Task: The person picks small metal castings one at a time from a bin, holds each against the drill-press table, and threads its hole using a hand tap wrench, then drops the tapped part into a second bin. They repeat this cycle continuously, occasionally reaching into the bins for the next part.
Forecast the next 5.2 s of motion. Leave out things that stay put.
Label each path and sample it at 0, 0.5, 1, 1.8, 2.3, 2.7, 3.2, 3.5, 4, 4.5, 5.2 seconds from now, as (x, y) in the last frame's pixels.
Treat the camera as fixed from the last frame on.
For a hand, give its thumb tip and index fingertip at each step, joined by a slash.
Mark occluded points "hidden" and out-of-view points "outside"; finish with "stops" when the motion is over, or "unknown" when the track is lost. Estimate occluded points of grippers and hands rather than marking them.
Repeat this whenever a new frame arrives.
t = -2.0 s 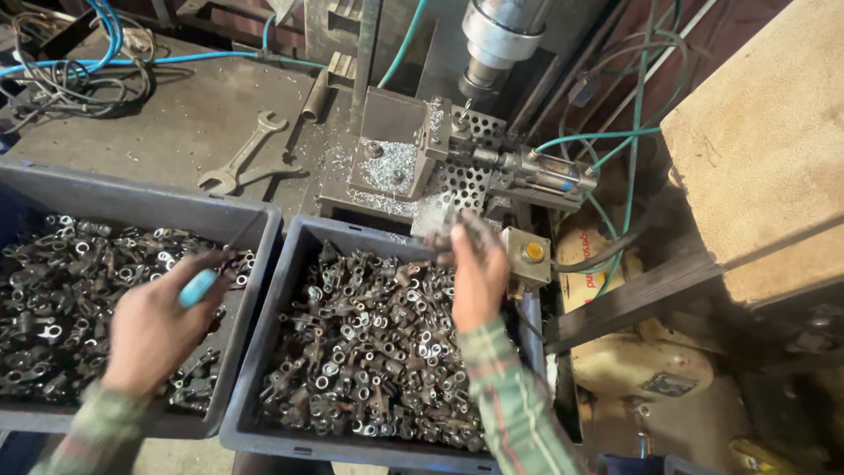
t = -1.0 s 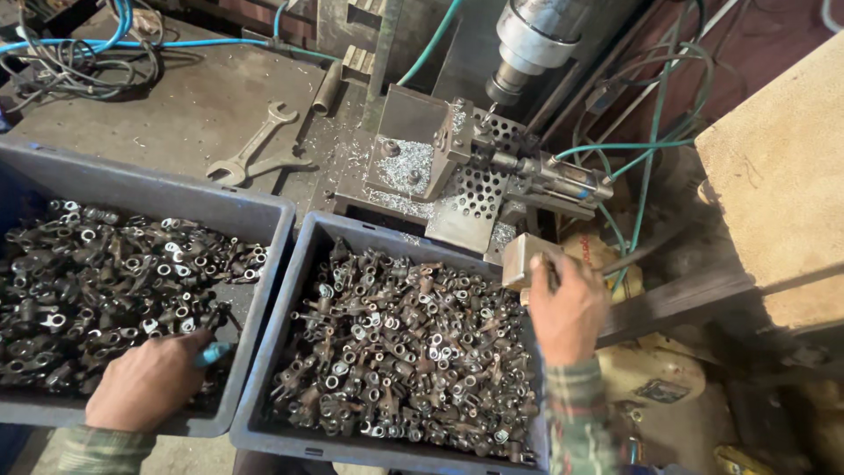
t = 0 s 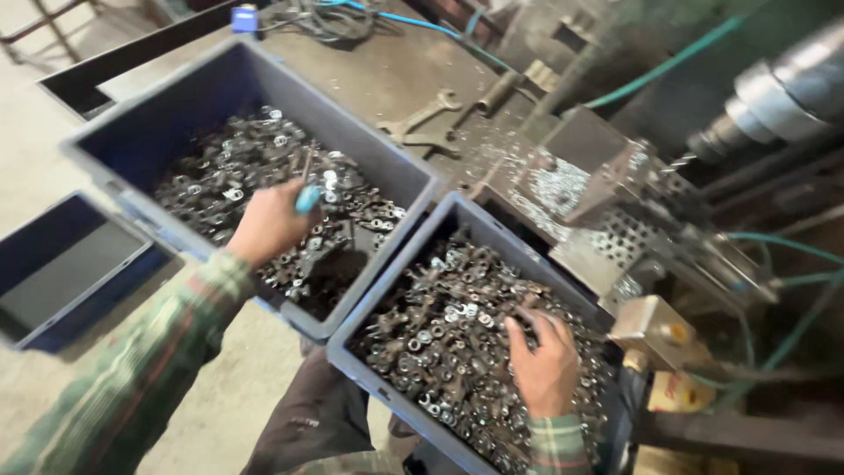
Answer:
blue-handled pick tool: (307, 193) (300, 151) (298, 155) (294, 162) (371, 206) (446, 281) (437, 297) (434, 285) (618, 200) (659, 186) (563, 180)
small metal casting: (663, 194) (663, 194) (663, 194) (663, 194) (663, 194) (663, 194) (663, 194) (663, 194) (663, 194) (627, 194) (586, 195)
small metal casting: hidden hidden hidden (318, 161) (424, 211) (503, 303) (489, 323) (506, 325) (514, 330) (522, 332) (535, 317)
left hand: (320, 211)/(310, 197) (295, 159)/(296, 145) (303, 166)/(292, 155) (295, 170)/(290, 149) (396, 224)/(399, 215) (469, 302)/(468, 298) (453, 318)/(451, 312) (453, 306)/(456, 291) (634, 220)/(594, 206) (643, 201)/(631, 184) (574, 206)/(558, 194)
right hand: (511, 322)/(524, 312) (515, 320)/(527, 309) (511, 321)/(523, 311) (497, 324)/(510, 314) (506, 320)/(521, 301) (482, 336)/(498, 298) (472, 339)/(472, 321) (484, 331)/(483, 319) (479, 326)/(487, 316) (485, 328)/(489, 313) (507, 320)/(510, 299)

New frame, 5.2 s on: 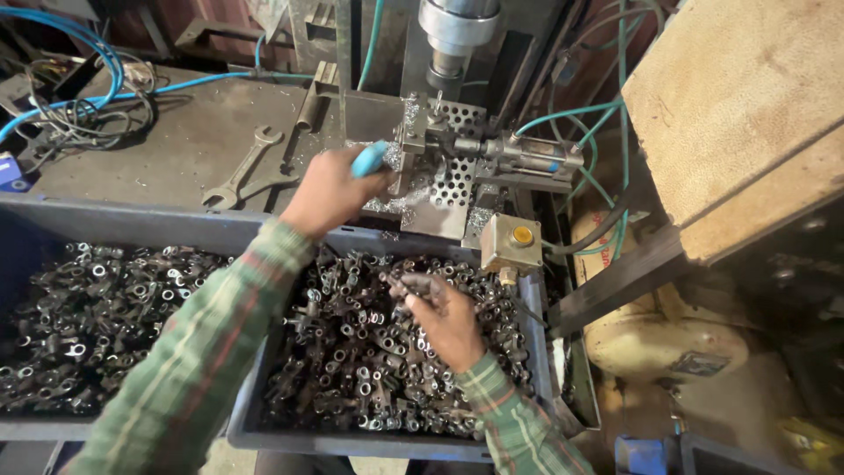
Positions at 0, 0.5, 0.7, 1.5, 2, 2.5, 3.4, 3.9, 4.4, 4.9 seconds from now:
blue-handled pick tool: (371, 158) (192, 337) (218, 357) (199, 390) (209, 369) (199, 307) (361, 300) stops
small metal casting: (393, 161) (204, 322) hidden hidden hidden hidden hidden hidden hidden hidden
small metal casting: (409, 289) (448, 181) (445, 156) (431, 138) stops
small metal casting: hidden hidden hidden hidden hidden (235, 302) (381, 295) stops
left hand: (391, 175)/(377, 172) (200, 343)/(191, 318) (200, 368)/(212, 352) (188, 375)/(195, 371) (196, 378)/(207, 357) (246, 320)/(237, 297) (377, 312)/(365, 295) stops
right hand: (410, 299)/(403, 280) (458, 181)/(455, 169) (461, 148)/(461, 141) (515, 240)/(530, 229) (446, 262)/(462, 242) (384, 311)/(390, 273) (388, 319)/(388, 279) (388, 322)/(386, 285) stops

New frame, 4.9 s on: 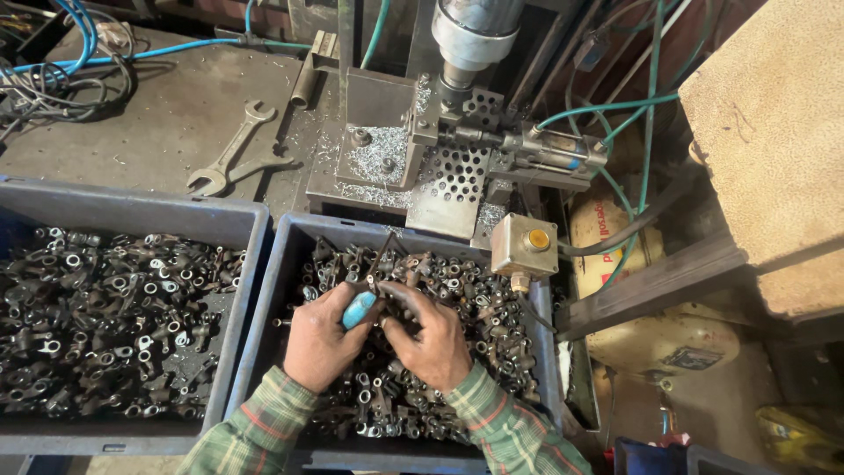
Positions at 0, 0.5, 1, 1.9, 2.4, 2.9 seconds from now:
blue-handled pick tool: (361, 301) (361, 301) (359, 300) (464, 101) (463, 97) (406, 129)
small metal casting: (448, 129) (448, 129) (448, 129) hidden hidden (431, 139)
small metal casting: (377, 290) (377, 290) (379, 289) (409, 278) (428, 257) (479, 205)
left hand: (374, 310)/(367, 288) (375, 310)/(366, 288) (374, 308)/(365, 289) (456, 128)/(440, 115) (463, 122)/(445, 105) (427, 158)/(414, 137)
right hand: (389, 323)/(387, 283) (387, 323)/(385, 283) (389, 316)/(388, 277) (405, 293)/(408, 265) (429, 279)/(428, 253) (486, 212)/(488, 195)

